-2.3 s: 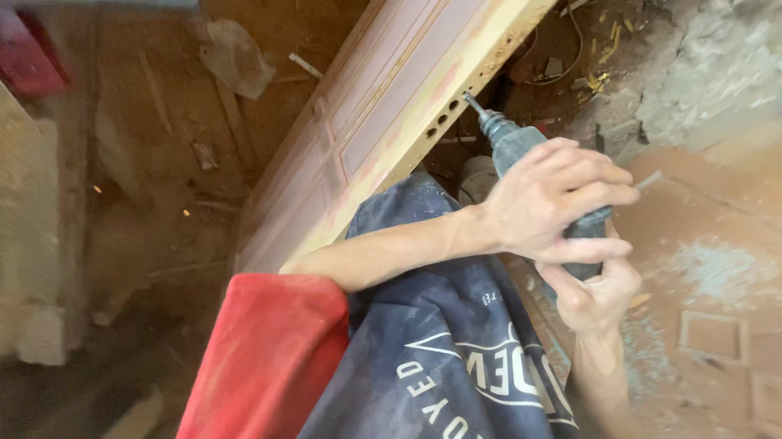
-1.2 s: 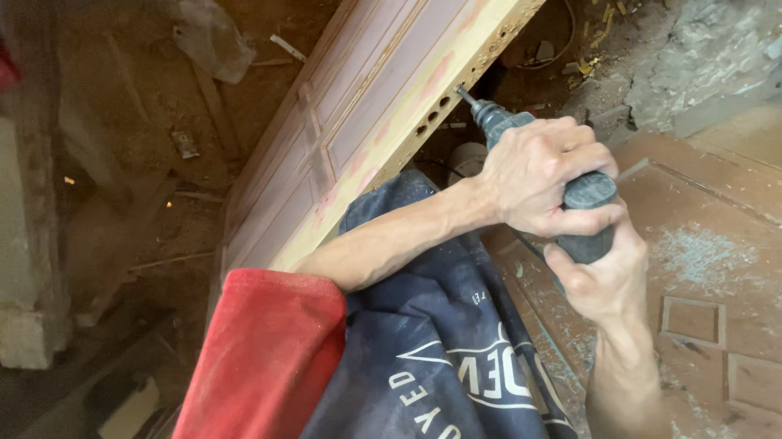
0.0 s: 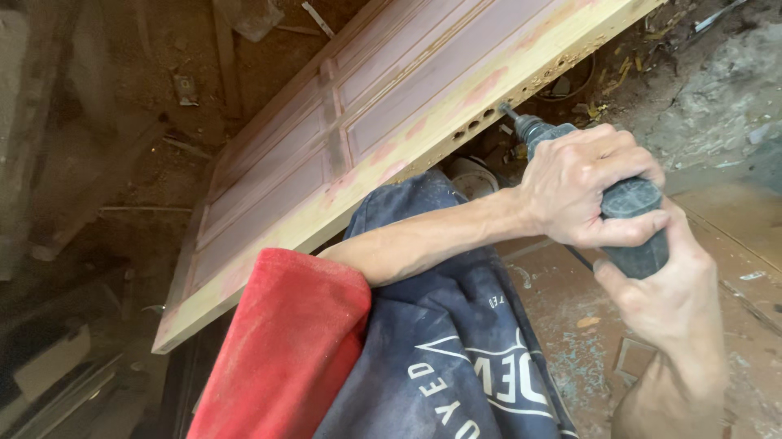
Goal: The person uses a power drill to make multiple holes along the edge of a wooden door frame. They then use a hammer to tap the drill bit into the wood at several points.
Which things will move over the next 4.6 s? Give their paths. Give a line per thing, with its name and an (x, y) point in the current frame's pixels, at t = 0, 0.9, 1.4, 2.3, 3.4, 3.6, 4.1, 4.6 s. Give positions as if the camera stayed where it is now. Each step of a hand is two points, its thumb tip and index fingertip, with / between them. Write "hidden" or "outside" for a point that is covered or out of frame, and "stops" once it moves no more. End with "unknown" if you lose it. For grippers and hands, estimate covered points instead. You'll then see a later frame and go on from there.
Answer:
gray power drill: (580, 177) (605, 197) (536, 210) (594, 266) (589, 256) (600, 274) (589, 292) (601, 297)
left hand: (658, 219)/(646, 185) (643, 222)/(637, 179) (539, 95)/(552, 117) (758, 181)/(726, 213) outside/(743, 193) outside/(751, 210) outside/(745, 257) outside
right hand: (602, 257)/(640, 198) (589, 270)/(628, 227) (518, 269)/(561, 242) (510, 288)/(586, 263) (500, 277)/(586, 251) (510, 286)/(610, 282) (502, 286)/(573, 279) (503, 266)/(573, 278)

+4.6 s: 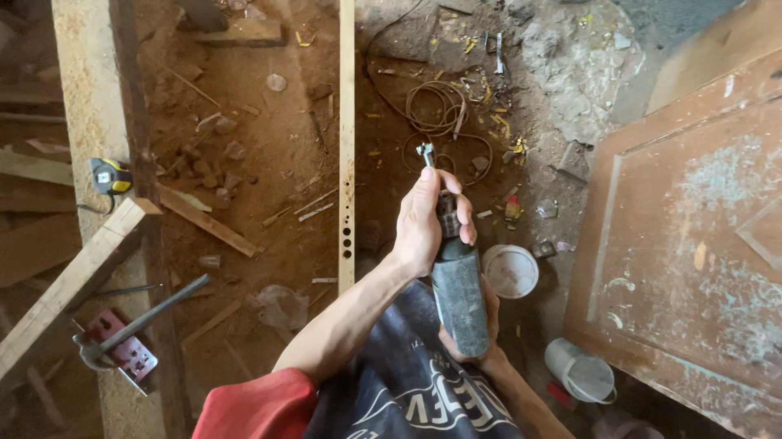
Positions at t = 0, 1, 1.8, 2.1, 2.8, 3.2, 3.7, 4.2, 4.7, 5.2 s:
gray power drill: (457, 283) (447, 286) (445, 283) (445, 281) (438, 262) (445, 267) (439, 268) (442, 277) (451, 291) (454, 301)
left hand: (425, 170)/(454, 189) (435, 198)/(455, 198) (461, 207)/(452, 234) (462, 204)/(455, 232) (433, 187)/(436, 204) (444, 192)/(440, 211) (450, 201)/(442, 222) (457, 209)/(452, 229) (468, 239)/(470, 260) (476, 286)/(459, 293)
right hand: (447, 321)/(482, 280) (436, 325)/(478, 286) (436, 321)/(478, 283) (434, 318)/(476, 281) (433, 333)/(463, 267) (439, 315)/(478, 274) (427, 313)/(461, 279) (422, 319)/(461, 287) (427, 330)/(458, 307) (502, 388)/(506, 392)

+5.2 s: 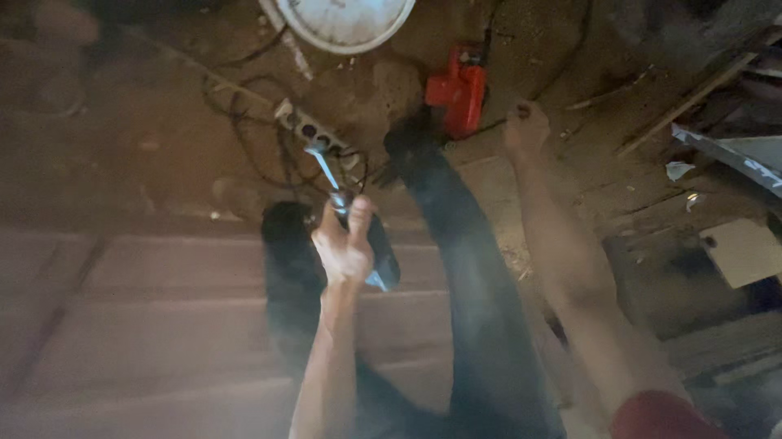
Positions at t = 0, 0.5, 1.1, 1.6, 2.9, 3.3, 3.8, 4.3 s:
gray power drill: (371, 250) (410, 204) (403, 244) outside outside outside (276, 432) outside
claw hammer: (282, 404) (282, 404) (282, 404) (282, 404) (282, 404) (282, 404) (282, 404) (314, 401)
small metal pin: hidden hidden (496, 137) (245, 376) outside hidden hidden hidden
left hand: (362, 195)/(361, 202) (429, 192)/(415, 205) (420, 207)/(406, 213) outside outside outside outside outside
right hand: (516, 109)/(522, 100) (520, 83)/(528, 82) (513, 122)/(504, 113) (264, 383)/(257, 377) outside outside outside (278, 429)/(272, 438)

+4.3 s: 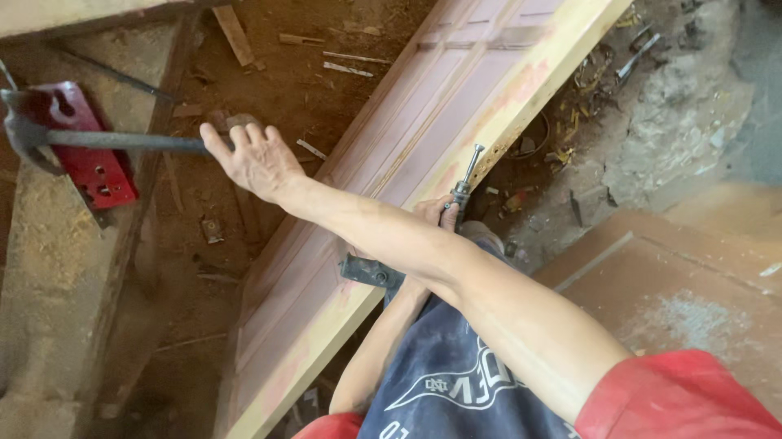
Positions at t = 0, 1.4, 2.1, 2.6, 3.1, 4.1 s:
gray power drill: (409, 254) (432, 248) (432, 242) (433, 241) (431, 241) (426, 252)
claw hammer: (116, 140) (628, 284) (585, 253) (603, 249) (585, 253) (576, 270)
left hand: (458, 212)/(451, 200) (482, 184)/(478, 174) (484, 183)/(482, 176) (482, 185)/(478, 181) (485, 184)/(480, 177) (476, 178)/(475, 179)
right hand: (232, 147)/(206, 121) (580, 279)/(573, 267) (554, 246)/(556, 216) (566, 242)/(570, 214) (552, 245)/(554, 217) (546, 257)/(550, 226)

